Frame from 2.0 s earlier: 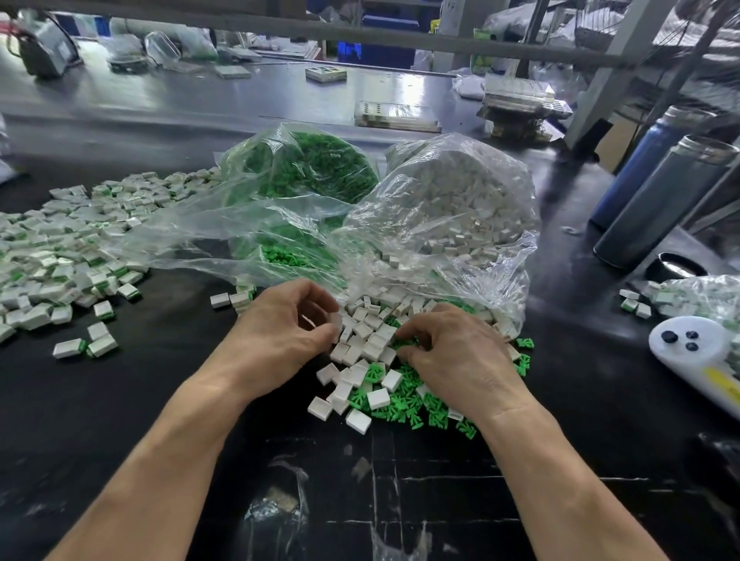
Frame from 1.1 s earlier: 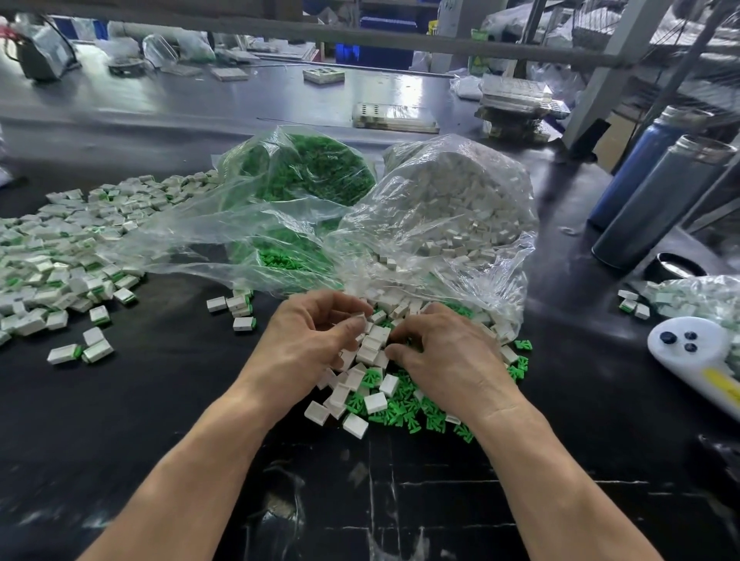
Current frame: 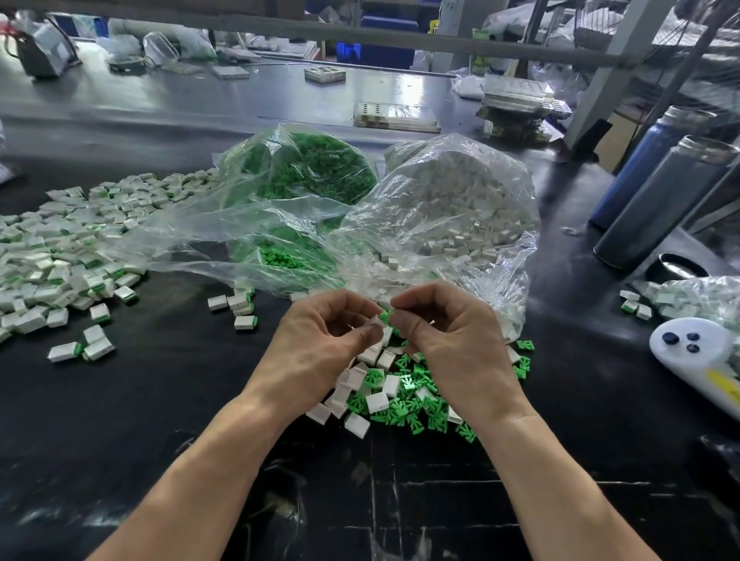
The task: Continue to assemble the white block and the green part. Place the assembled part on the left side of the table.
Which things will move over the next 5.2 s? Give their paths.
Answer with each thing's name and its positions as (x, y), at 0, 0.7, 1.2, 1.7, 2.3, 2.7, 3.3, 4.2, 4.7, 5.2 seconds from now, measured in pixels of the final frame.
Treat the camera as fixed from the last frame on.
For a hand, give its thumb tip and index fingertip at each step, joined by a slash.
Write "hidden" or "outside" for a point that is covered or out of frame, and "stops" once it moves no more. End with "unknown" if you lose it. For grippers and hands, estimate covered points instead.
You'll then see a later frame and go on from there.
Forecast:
white plastic block: (376, 319) (374, 313) (373, 324) (386, 321) (404, 317) (409, 317) (410, 309) (406, 311) (383, 307) hidden
green plastic clip: (385, 316) (382, 313) (379, 324) (394, 321) (413, 316) (416, 317) (421, 308) (415, 308) (388, 304) hidden
left hand: (384, 327)/(384, 316) (379, 318)/(379, 312) (367, 332)/(378, 323) (375, 332)/(385, 330) (407, 323)/(406, 322) (410, 324)/(411, 320) (417, 320)/(415, 312) (418, 315)/(417, 313) (395, 314)/(389, 308) (258, 305)/(255, 308)
right hand: (389, 317)/(392, 305) (388, 320)/(387, 315) (383, 332)/(386, 332) (385, 338)/(386, 338) (435, 269)/(390, 337) (419, 284)/(380, 335) (431, 277)/(374, 307) (426, 286)/(379, 322) (393, 299)/(391, 304) (409, 304)/(411, 324)

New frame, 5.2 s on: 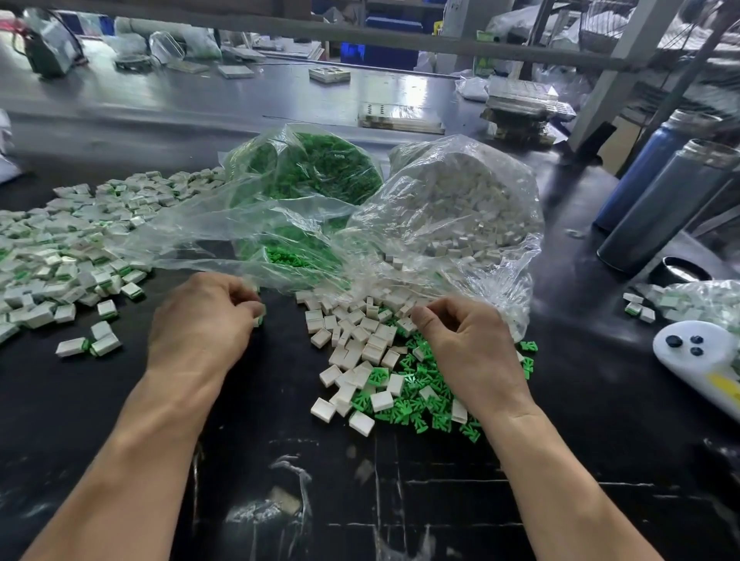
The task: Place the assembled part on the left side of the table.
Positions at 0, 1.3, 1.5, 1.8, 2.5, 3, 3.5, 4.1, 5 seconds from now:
white plastic block: hidden (323, 326) (322, 323) (327, 312) (382, 312) (383, 303) (390, 307) (387, 312) hidden
green plastic clip: hidden hidden hidden hidden (400, 310) (398, 299) (398, 303) (396, 312) (383, 314)
left hand: (263, 304)/(261, 306) (328, 324)/(316, 325) (330, 322)/(317, 319) (337, 312)/(333, 304) (387, 316)/(387, 294) (383, 300)/(383, 297) (399, 310)/(397, 313) (392, 319)/(390, 316) (370, 322)/(383, 314)
right hand: (414, 304)/(415, 324) (398, 350)/(393, 340) (399, 351)/(399, 348) (401, 346)/(411, 345) (407, 307)/(407, 303) (406, 303)/(406, 303) (406, 304)/(407, 307) (402, 317)/(401, 309) (389, 320)/(388, 315)

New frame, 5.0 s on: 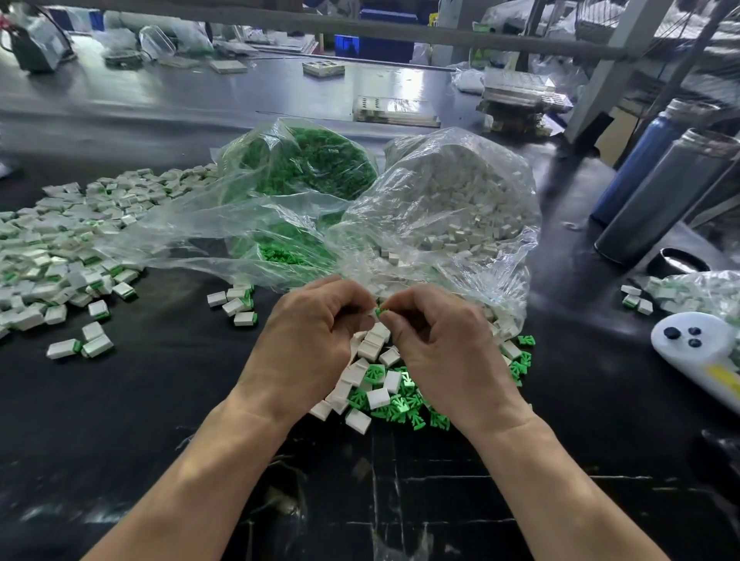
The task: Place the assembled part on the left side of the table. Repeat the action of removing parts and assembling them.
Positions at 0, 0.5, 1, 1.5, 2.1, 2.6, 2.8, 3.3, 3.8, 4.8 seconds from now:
green plastic clip: (378, 310) (379, 308) (415, 305) (417, 303) (420, 301) (419, 301) (419, 300) hidden hidden hidden
left hand: (365, 319)/(378, 310) (373, 319)/(381, 312) (411, 317)/(409, 318) (413, 316)/(415, 313) (422, 310)/(419, 308) (420, 310)/(419, 307) (421, 310)/(419, 308) (305, 295)/(299, 294) (254, 292)/(247, 292) (358, 320)/(353, 322)
right hand: (385, 316)/(383, 312) (388, 314)/(383, 312) (423, 274)/(381, 331) (422, 284)/(369, 295) (427, 286)/(376, 300) (426, 286)/(374, 304) (427, 279)/(379, 302) (426, 284)/(421, 335) (412, 320)/(413, 325) (409, 309)/(413, 310)

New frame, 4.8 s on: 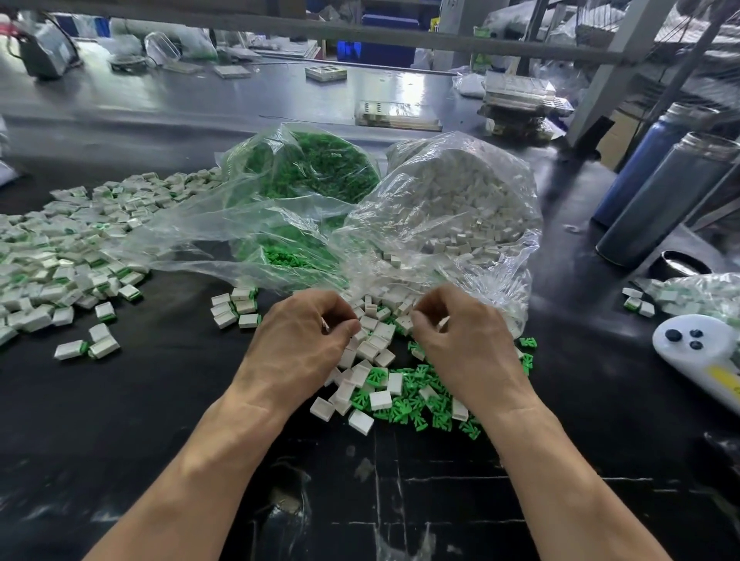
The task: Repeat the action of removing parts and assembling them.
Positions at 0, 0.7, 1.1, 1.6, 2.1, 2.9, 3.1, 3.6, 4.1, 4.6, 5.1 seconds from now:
green plastic clip: hidden hidden hidden hidden hidden (393, 297) (395, 299) (394, 308) (389, 314) hidden hidden
left hand: (360, 322)/(356, 324) (366, 326)/(362, 326) (368, 324)/(362, 326) (372, 336)/(373, 327) (376, 351)/(371, 338) (385, 313)/(380, 295) (386, 315)/(382, 294) (387, 324)/(383, 307) (381, 326)/(387, 309) stops
right hand: (411, 311)/(415, 312) (472, 286)/(478, 274) (494, 285)/(506, 273) (410, 327)/(416, 329) (410, 344)/(417, 338) (396, 307)/(400, 295) (397, 309)/(398, 297) (396, 312)/(394, 295) (392, 325)/(389, 319) stops

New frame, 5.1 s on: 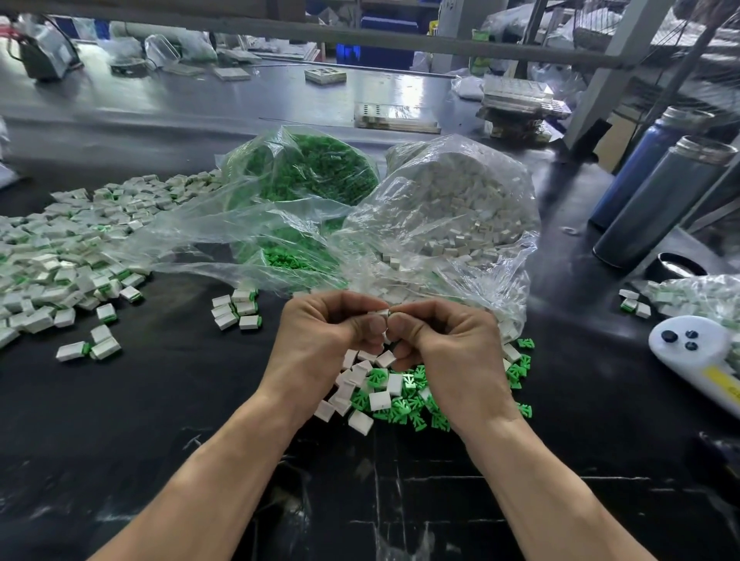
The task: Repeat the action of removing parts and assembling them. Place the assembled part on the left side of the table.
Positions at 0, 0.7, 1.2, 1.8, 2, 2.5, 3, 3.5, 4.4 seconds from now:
white plastic block: (383, 313) (400, 304) (416, 310) (416, 305) (417, 306) (415, 307) (414, 307) (411, 307) (386, 302)
green plastic clip: hidden (410, 304) (424, 310) (422, 305) (422, 306) (421, 306) (420, 307) (416, 306) (390, 301)
left hand: (384, 324)/(388, 313) (404, 310)/(401, 300) (420, 318)/(421, 315) (421, 313)/(422, 307) (422, 313)/(423, 310) (419, 312)/(417, 305) (421, 314)/(419, 303) (417, 315)/(420, 308) (393, 310)/(389, 300)
right hand: (391, 322)/(388, 320) (435, 270)/(377, 327) (437, 285)/(380, 298) (429, 281)/(382, 316) (432, 285)/(379, 294) (427, 282)/(376, 301) (426, 273)/(379, 320) (432, 278)/(375, 301) (394, 303)/(391, 299)

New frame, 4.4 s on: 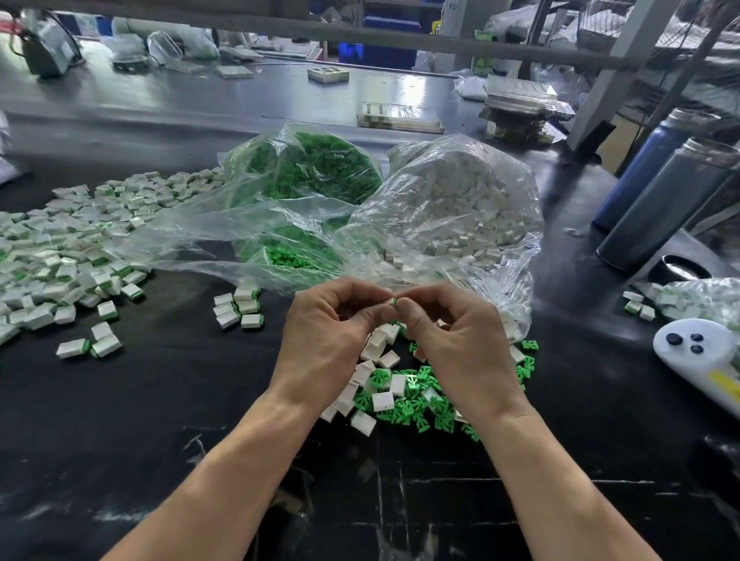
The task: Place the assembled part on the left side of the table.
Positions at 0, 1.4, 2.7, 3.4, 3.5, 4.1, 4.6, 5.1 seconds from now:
white plastic block: (390, 302) (392, 300) (380, 317) hidden hidden hidden hidden hidden
green plastic clip: (394, 301) (386, 300) (390, 316) hidden hidden hidden hidden hidden
white plastic block: hidden hidden hidden hidden hidden hidden (317, 323) (340, 301)
left hand: (397, 310)/(393, 300) (382, 304)/(386, 295) (383, 320)/(387, 313) (278, 302)/(275, 304) (256, 302)/(257, 299) (331, 320)/(320, 312) (330, 315)/(322, 316) (343, 297)/(339, 300)
right hand: (398, 303)/(395, 299) (391, 315)/(397, 295) (390, 334)/(395, 304) (409, 317)/(409, 318) (409, 316)/(408, 319) (418, 329)/(413, 328) (401, 337)/(409, 333) (400, 337)/(403, 330)

